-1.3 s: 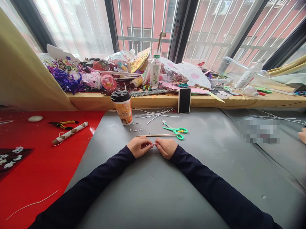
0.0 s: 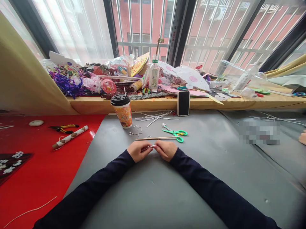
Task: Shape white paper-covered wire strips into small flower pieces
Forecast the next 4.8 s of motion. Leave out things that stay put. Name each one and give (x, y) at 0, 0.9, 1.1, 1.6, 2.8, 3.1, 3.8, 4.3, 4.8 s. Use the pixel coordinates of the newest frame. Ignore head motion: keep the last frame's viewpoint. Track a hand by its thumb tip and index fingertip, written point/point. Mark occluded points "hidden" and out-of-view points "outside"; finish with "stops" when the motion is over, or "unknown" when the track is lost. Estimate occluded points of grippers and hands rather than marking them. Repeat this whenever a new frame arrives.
left hand: (152, 149)/(153, 149) (153, 148)/(154, 148) (153, 149)/(155, 148) (155, 149)/(154, 156) (151, 149)/(151, 149) (152, 152)/(150, 153) (151, 152)/(149, 155) (150, 148)/(149, 151) (152, 147)/(154, 154)
right hand: (155, 147)/(156, 147) (155, 147)/(156, 148) (155, 146)/(156, 149) (156, 145)/(156, 149) (155, 148)/(152, 145) (156, 152)/(156, 154) (156, 152)/(156, 154) (157, 146)/(153, 145) (157, 147)/(154, 148)

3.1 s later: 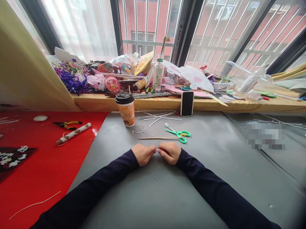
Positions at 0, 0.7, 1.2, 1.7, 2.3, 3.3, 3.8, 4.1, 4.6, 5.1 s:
thin wooden stick: (159, 138) (159, 138) (159, 138) (159, 138) (159, 138) (159, 138) (159, 138) (159, 138) (157, 139) (163, 127)
folded white wire strip: (157, 150) (157, 150) (156, 145) (157, 146) (156, 145) (156, 148) (156, 146) (157, 156) stops
left hand: (155, 152)/(153, 153) (155, 152)/(152, 155) (154, 148)/(152, 151) (156, 146)/(158, 153) (158, 147)/(158, 154) (157, 147)/(156, 153) (157, 146)/(157, 151) (154, 144)/(154, 151) (145, 140)/(147, 138) (133, 129)/(134, 125)
right hand: (160, 152)/(159, 153) (159, 151)/(160, 154) (160, 146)/(156, 145) (160, 147)/(158, 147) (158, 144)/(155, 143) (158, 143)/(157, 145) (159, 141)/(156, 143) (157, 145)/(157, 148) (167, 137)/(165, 136) (171, 133)/(169, 132)

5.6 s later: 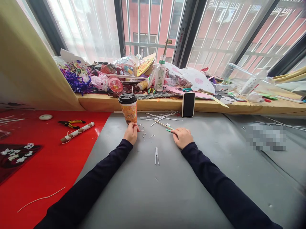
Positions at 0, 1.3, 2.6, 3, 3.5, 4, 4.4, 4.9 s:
green scissors: (172, 132) (209, 112) (166, 124) (166, 124) (163, 141) (160, 137) (160, 133) (158, 133)
thin wooden stick: (168, 127) (179, 130) stops
short thin white wire piece: hidden (142, 131) (144, 137) (151, 138) (151, 131) stops
left hand: (137, 127)/(138, 128) (143, 127)/(142, 133) (155, 141)/(153, 143) (156, 143)/(154, 141) (150, 132)/(151, 134) (150, 134)/(151, 134) (149, 134)/(149, 139) (148, 134)/(147, 140)
right hand: (176, 133)/(172, 131) (211, 117)/(206, 115) (161, 135)/(164, 127) (161, 135)/(163, 127) (172, 143)/(162, 155) (166, 137)/(157, 149) (165, 133)/(159, 144) (160, 135)/(158, 145)

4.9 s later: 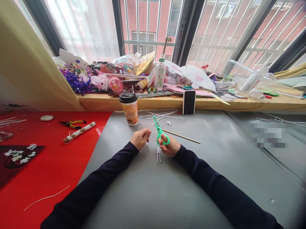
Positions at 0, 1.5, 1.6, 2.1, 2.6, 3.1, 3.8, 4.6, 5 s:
green scissors: (160, 132) (171, 134) (171, 134) (174, 131) stops
folded white wire strip: (159, 154) (159, 154) (159, 154) (159, 154) (159, 154) (160, 152) (149, 143) (146, 137) (154, 142)
short thin white wire piece: (151, 130) (152, 136) (152, 135) (153, 139) (160, 136) (163, 140) (158, 137) (161, 135) (155, 138)
left hand: (150, 132)/(149, 138) (151, 137)/(153, 135) (151, 137)/(153, 136) (153, 140)/(152, 140) (150, 140)/(151, 141) (164, 151)/(158, 150) (153, 135)/(153, 132) (150, 135)/(141, 122) (154, 145)/(159, 133)
right hand: (162, 133)/(160, 143) (176, 130)/(176, 133) (176, 129)/(176, 129) (156, 140)/(152, 138) (160, 136)/(158, 130) (163, 140)/(163, 141) (161, 137)/(158, 140) (163, 134)/(161, 137) (159, 140)/(155, 140)

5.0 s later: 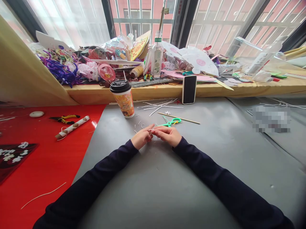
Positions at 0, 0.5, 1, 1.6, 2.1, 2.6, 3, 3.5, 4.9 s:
folded white wire strip: (151, 134) (152, 138) (156, 133) (154, 137) (155, 136) (153, 134) (153, 134) (155, 129) (151, 139)
short thin white wire piece: (151, 130) (158, 126) (158, 130) (156, 131) hidden hidden hidden hidden hidden
left hand: (150, 138)/(156, 125) (156, 131)/(155, 138) (158, 133)/(156, 141) (155, 132)/(156, 131) (156, 132)/(156, 131) (154, 130)/(154, 129) (155, 131)/(154, 130) (154, 132)/(155, 130) (155, 132)/(153, 132)
right hand: (156, 132)/(151, 133) (163, 124)/(158, 125) (158, 132)/(154, 132) (157, 133)/(156, 137) (156, 132)/(161, 134) (156, 133)/(154, 130) (157, 131)/(154, 128) (157, 131)/(159, 125) (155, 133)/(154, 132)

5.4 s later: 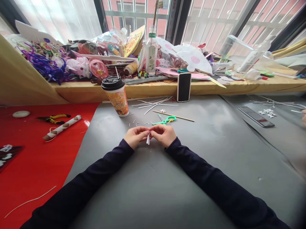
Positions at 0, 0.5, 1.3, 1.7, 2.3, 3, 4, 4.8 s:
folded white wire strip: (148, 138) (146, 137) (151, 139) (148, 140) (148, 136) (148, 137) (145, 132) (146, 135)
left hand: (150, 131)/(149, 130) (149, 131)/(149, 130) (149, 131)/(149, 130) (149, 133)/(149, 132) (146, 129)/(145, 130) (144, 127)/(142, 128) (146, 129)/(146, 125) (147, 130)/(148, 130)
right hand: (151, 132)/(149, 131) (150, 132)/(149, 130) (152, 132)/(151, 131) (152, 134)/(151, 134) (152, 135)/(151, 135) (152, 133)/(153, 133) (146, 136)/(144, 136) (147, 133)/(146, 139)

